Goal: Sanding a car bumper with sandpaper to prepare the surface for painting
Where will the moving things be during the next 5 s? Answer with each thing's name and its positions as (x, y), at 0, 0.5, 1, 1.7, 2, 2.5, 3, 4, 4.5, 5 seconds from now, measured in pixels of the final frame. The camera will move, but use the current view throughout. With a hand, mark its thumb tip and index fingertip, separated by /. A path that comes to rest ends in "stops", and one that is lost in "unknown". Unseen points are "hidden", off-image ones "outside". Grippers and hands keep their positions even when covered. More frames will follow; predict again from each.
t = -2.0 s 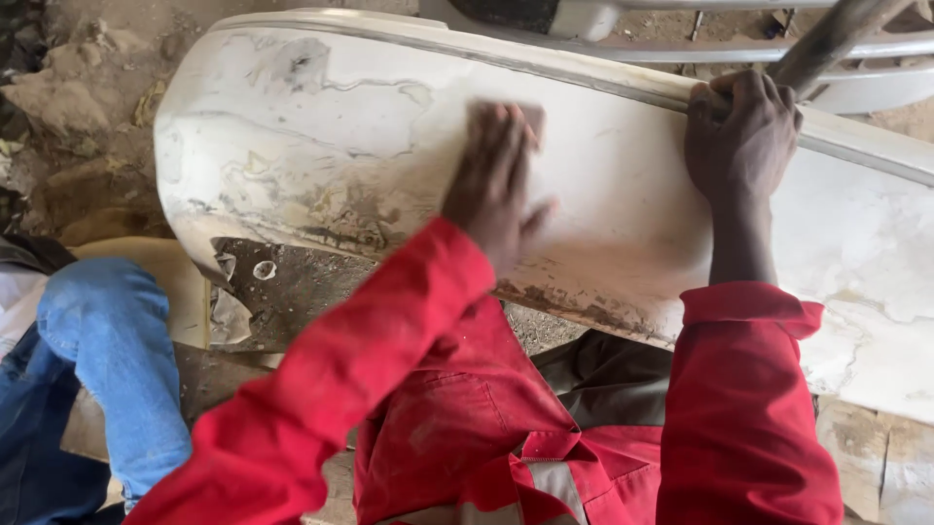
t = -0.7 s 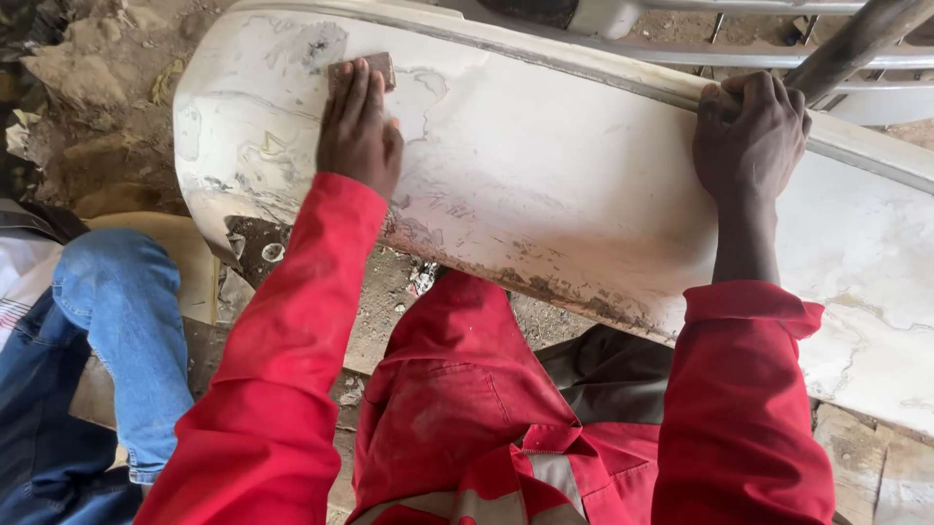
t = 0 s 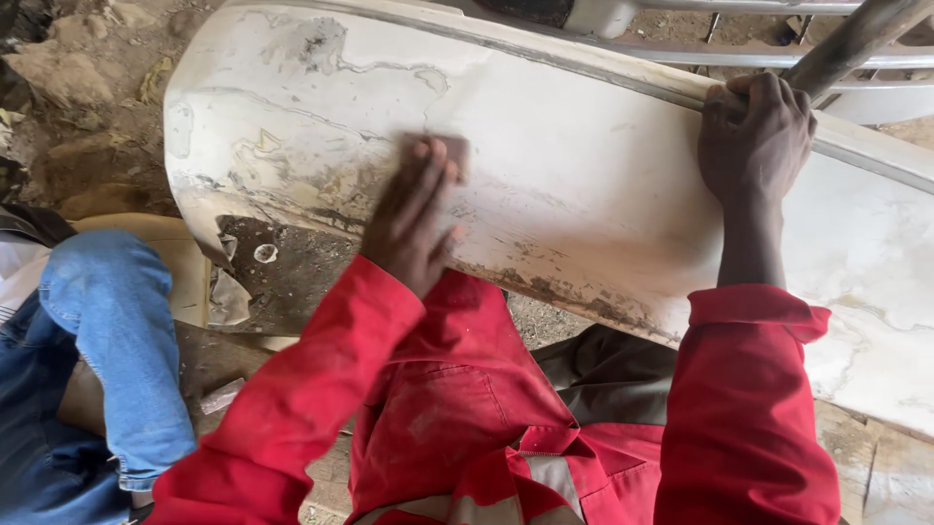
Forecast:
brown folded sandpaper: (435, 156) (488, 172) (504, 162) (490, 97) (539, 144) (524, 107) (509, 85) (527, 55) (527, 40) (549, 63)
left hand: (457, 222)/(430, 153) (516, 249)/(481, 174) (532, 246)/(507, 164) (551, 188)/(503, 100) (570, 219)/(544, 137) (564, 187)/(529, 108) (553, 158)/(514, 80) (555, 117)/(541, 55) (555, 98)/(550, 41) (581, 116)/(563, 58)

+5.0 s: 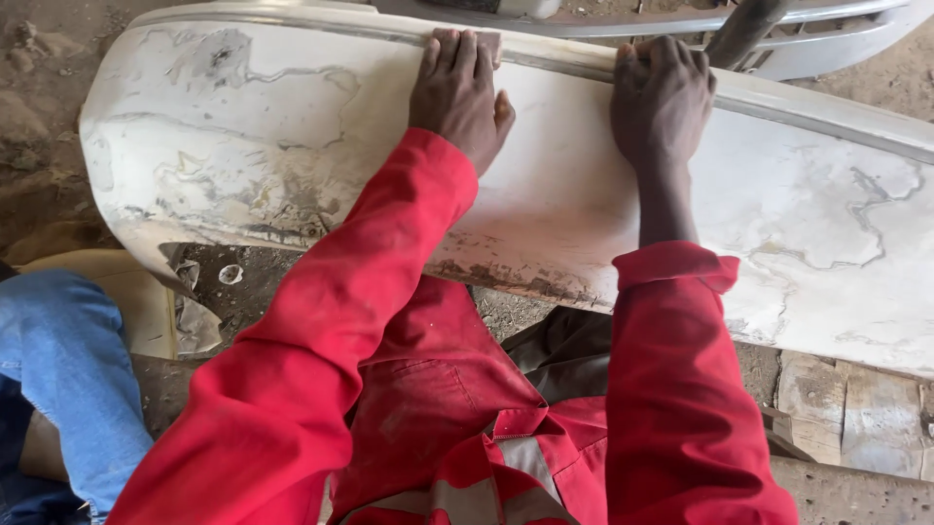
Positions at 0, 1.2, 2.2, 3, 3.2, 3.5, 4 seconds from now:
brown folded sandpaper: (467, 48) (516, 60) (328, 69) (369, 92) (355, 71) (412, 128) (416, 100)
left hand: (507, 98)/(480, 42) (513, 104)/(530, 60) (398, 127)/(345, 69) (410, 140)/(367, 82) (425, 132)/(371, 72) (444, 178)/(408, 118) (455, 151)/(425, 93)

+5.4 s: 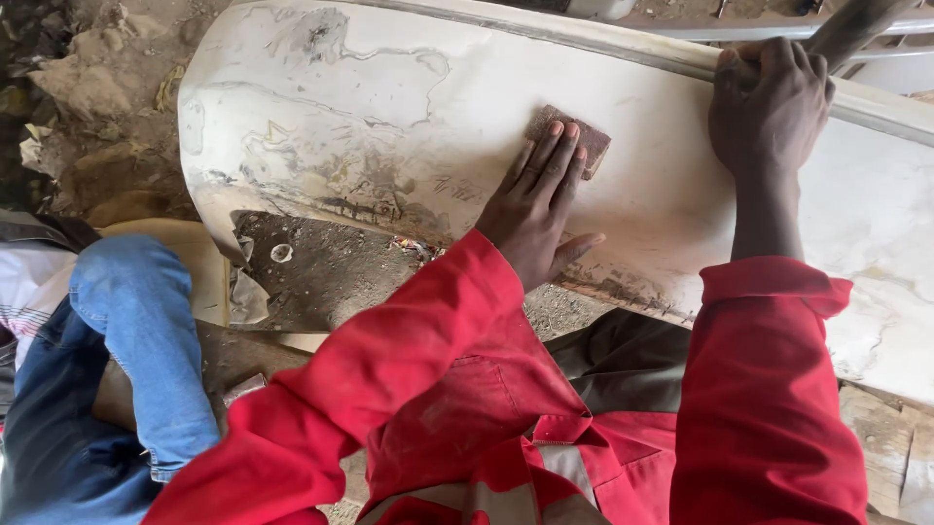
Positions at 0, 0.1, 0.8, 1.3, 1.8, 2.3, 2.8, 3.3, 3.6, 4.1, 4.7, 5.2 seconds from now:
brown folded sandpaper: (568, 141) (553, 127) (472, 37) (465, 31) (470, 26) (491, 25) (535, 65) (528, 55) (599, 133) (587, 106) (597, 135) (492, 90)
left hand: (598, 222)/(574, 138) (579, 193)/(551, 118) (536, 106)/(484, 37) (527, 95)/(474, 29) (531, 86)/(481, 25) (547, 94)/(499, 28) (580, 131)/(548, 66) (570, 127)/(542, 60) (630, 233)/(608, 137) (626, 198)/(597, 104) (622, 224)/(597, 128) (525, 159)/(492, 88)

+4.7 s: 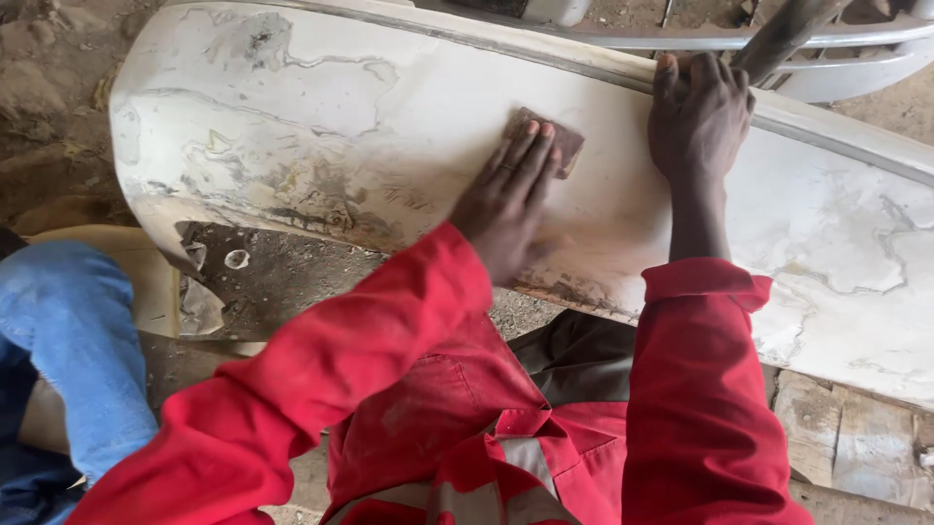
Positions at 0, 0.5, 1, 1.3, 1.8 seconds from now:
brown folded sandpaper: (544, 141) (444, 94) (405, 103) (287, 46) (284, 71)
left hand: (571, 229)/(545, 135) (478, 163)/(444, 93) (443, 176)/(404, 101) (351, 89)/(301, 41) (357, 121)/(297, 72)

